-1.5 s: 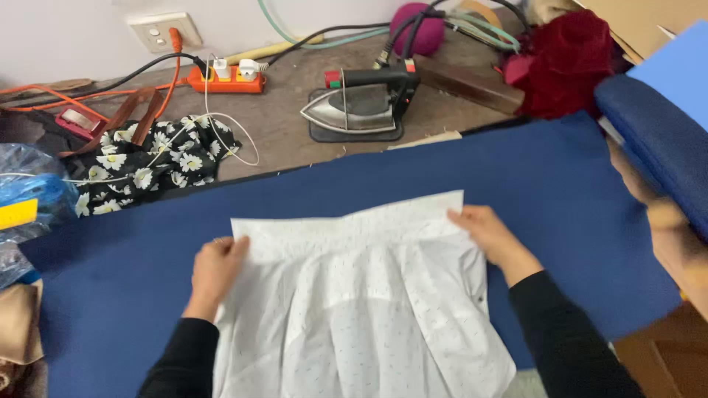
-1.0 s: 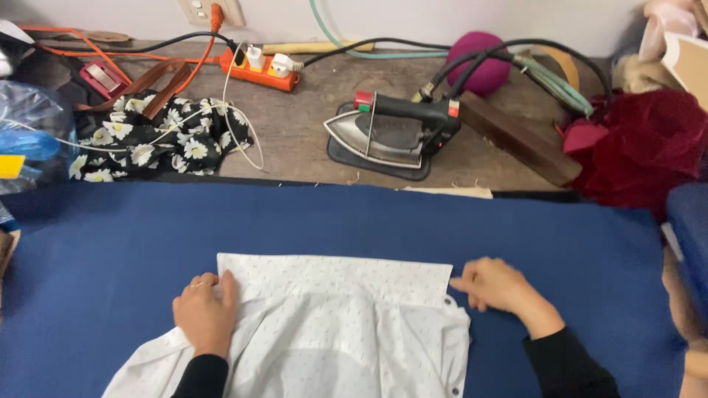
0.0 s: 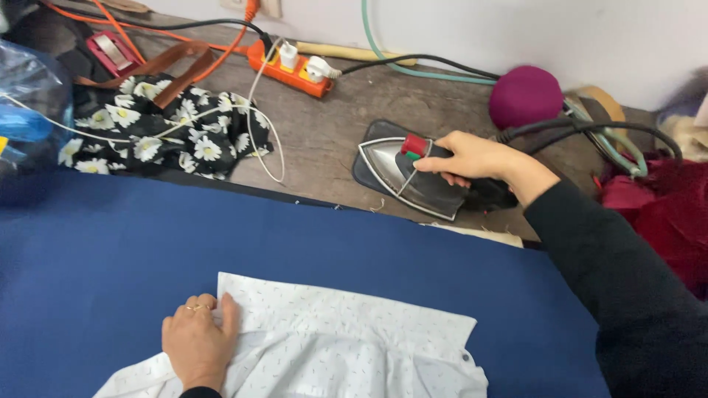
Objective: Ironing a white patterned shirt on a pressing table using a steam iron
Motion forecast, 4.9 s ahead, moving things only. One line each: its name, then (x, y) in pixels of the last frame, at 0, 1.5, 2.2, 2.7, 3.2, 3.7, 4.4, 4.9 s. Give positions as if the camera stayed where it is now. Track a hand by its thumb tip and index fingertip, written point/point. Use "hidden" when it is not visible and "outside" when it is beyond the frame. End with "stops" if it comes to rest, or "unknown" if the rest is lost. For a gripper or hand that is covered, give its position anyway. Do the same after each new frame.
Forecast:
white patterned shirt: (326, 348) (323, 372) (322, 371) (326, 366) (325, 368) (321, 371) stops
black and silver steam iron: (429, 177) (526, 295) (552, 367) (553, 374) (547, 327) (548, 308) (530, 311) (528, 311)
left hand: (224, 299)/(214, 311) (211, 294)/(203, 300) stops
right hand: (416, 166)/(450, 178) (531, 265)/(550, 289) (558, 349)/(573, 362) (562, 362)/(578, 368) (553, 307)/(569, 321) (548, 278)/(569, 298) (532, 307)/(539, 295) (518, 295)/(553, 304)

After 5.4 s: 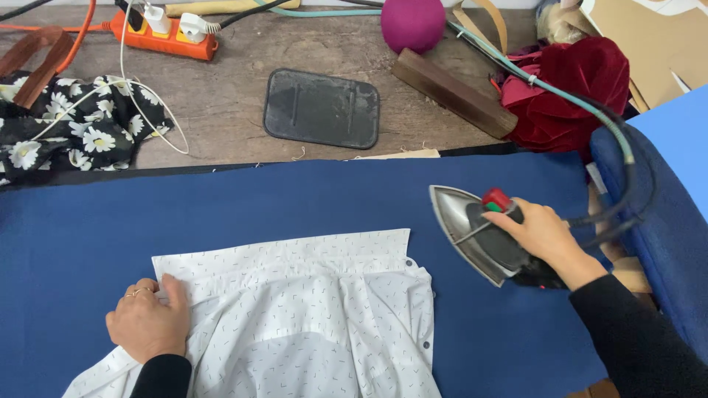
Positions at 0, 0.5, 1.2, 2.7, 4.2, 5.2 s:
white patterned shirt: (294, 323) (295, 319) (295, 319) (295, 324) (294, 284) (293, 306)
black and silver steam iron: (489, 238) (523, 238) (523, 238) (523, 238) (523, 238) (502, 248)
dark rectangular iron rest pad: (322, 108) (322, 108) (322, 108) (322, 108) (292, 93) (292, 95)
left hand: (161, 280)/(157, 292) (162, 279)/(155, 289) (160, 281)/(156, 293) (162, 281)/(157, 295) (166, 282)/(162, 299) (153, 278)/(144, 285)
right hand: (487, 213)/(499, 223) (425, 188)/(430, 150) (382, 179)/(394, 148) (382, 180)/(397, 153) (310, 130)/(331, 112) (507, 236)/(528, 245)

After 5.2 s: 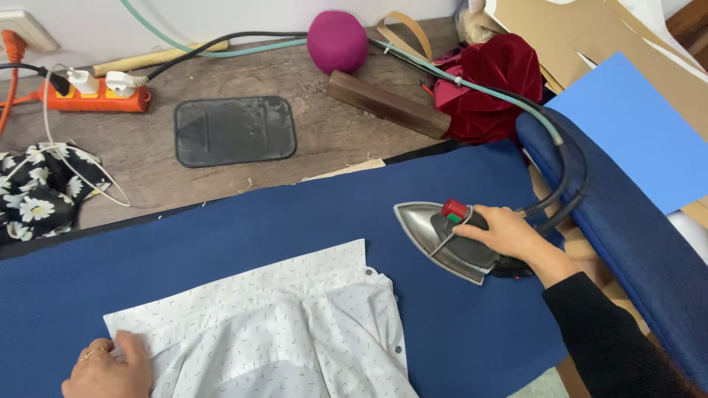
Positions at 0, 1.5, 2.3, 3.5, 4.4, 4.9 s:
white patterned shirt: (271, 337) (267, 346) (266, 349) (266, 357) (255, 374) (253, 374)
black and silver steam iron: (459, 241) (329, 205) (329, 205) (311, 206) (307, 214) (307, 214)
left hand: (117, 337)/(108, 346) (117, 338)/(113, 351) (117, 339)/(113, 353) (118, 342)/(115, 353) (127, 342)/(120, 361) (126, 342)/(119, 360)
right hand: (455, 230)/(475, 235) (399, 233)/(406, 206) (397, 198)/(391, 178) (337, 185)/(337, 167) (310, 214)/(333, 207) (311, 216)/(333, 208)

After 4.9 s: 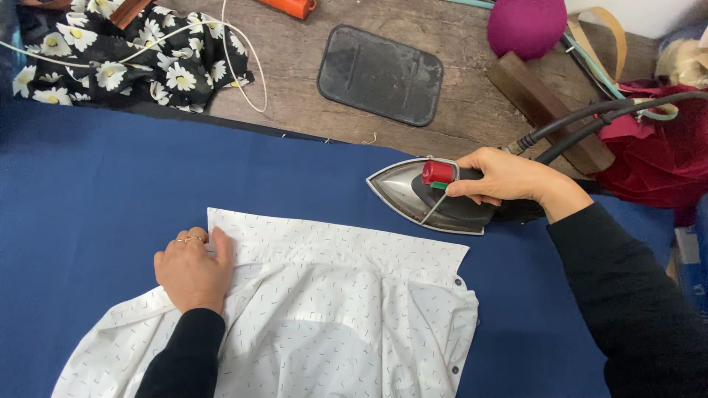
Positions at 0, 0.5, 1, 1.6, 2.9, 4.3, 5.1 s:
white patterned shirt: (310, 315) (311, 316) (311, 314) (299, 316) (268, 341) (265, 353) (272, 342)
black and silver steam iron: (445, 193) (444, 195) (441, 192) (446, 236) (255, 226) (261, 239) (451, 201)
left hand: (216, 233)/(205, 247) (217, 233)/(207, 246) (216, 233)/(207, 248) (218, 235)/(208, 247) (135, 282)/(141, 308) (138, 283)/(142, 304) (136, 286)/(145, 304)
right hand: (446, 198)/(476, 200) (446, 194)/(470, 198) (431, 182)/(463, 196) (430, 267)/(450, 244) (185, 246)/(241, 233) (185, 258)/(250, 230) (437, 175)/(483, 194)

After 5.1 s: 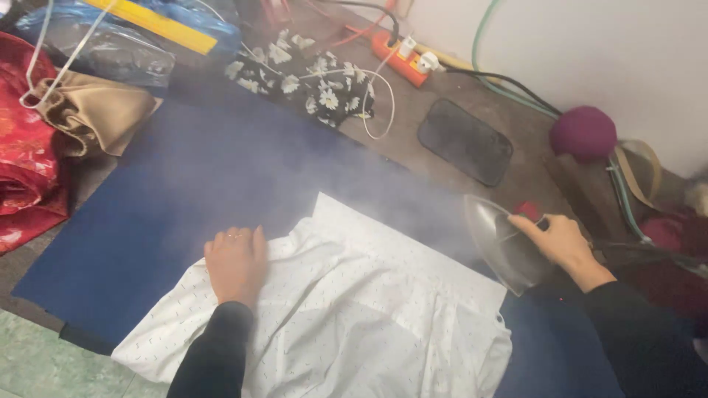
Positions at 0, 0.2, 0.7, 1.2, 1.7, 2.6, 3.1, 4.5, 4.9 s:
white patterned shirt: (337, 315) (337, 303) (327, 300) (353, 304) (362, 368) outside outside outside (330, 337)
black and silver steam iron: (514, 243) (505, 197) (481, 162) (479, 151) stops
left hand: (256, 232)/(251, 250) (260, 235)/(250, 251) (265, 236)/(255, 247) (283, 260)/(282, 245) (298, 357)/(304, 342) outside outside unknown
right hand: (511, 218)/(545, 242) (498, 161)/(526, 188) (485, 114)/(508, 107) (286, 213)/(327, 230) (319, 287)/(335, 297) outside outside outside (552, 374)/(560, 367)

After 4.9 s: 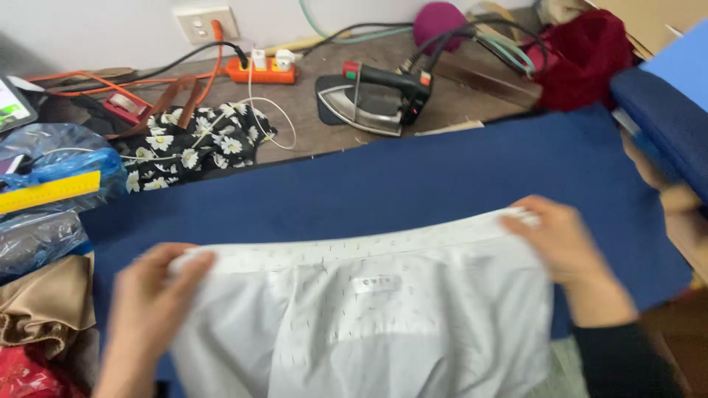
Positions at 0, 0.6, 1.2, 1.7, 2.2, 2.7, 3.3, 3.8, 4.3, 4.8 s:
white patterned shirt: (365, 315) (369, 297) (362, 294) (364, 292) (362, 289) (358, 284) (351, 285) (350, 290) (361, 297) (356, 305)
black and silver steam iron: (374, 99) (374, 99) (374, 99) (374, 99) (374, 99) (374, 94) (396, 112) (445, 186) (413, 199) (331, 219)
left hand: (184, 252)/(182, 251) (237, 286)/(237, 295) (261, 251)/(251, 260) (262, 249)/(254, 259) (259, 251)/(253, 261) (259, 248)/(252, 257) (259, 248)/(251, 260) (259, 246)/(251, 257) (257, 253)/(251, 263) (245, 244)/(245, 267)
right hand: (532, 214)/(534, 204) (473, 238)/(470, 235) (446, 223)/(451, 221) (445, 219)/(457, 223) (442, 216)/(457, 217) (382, 83)/(390, 69) (380, 96)/(405, 101) (441, 209)/(458, 186) (395, 218)/(409, 199) (297, 237)/(323, 221)

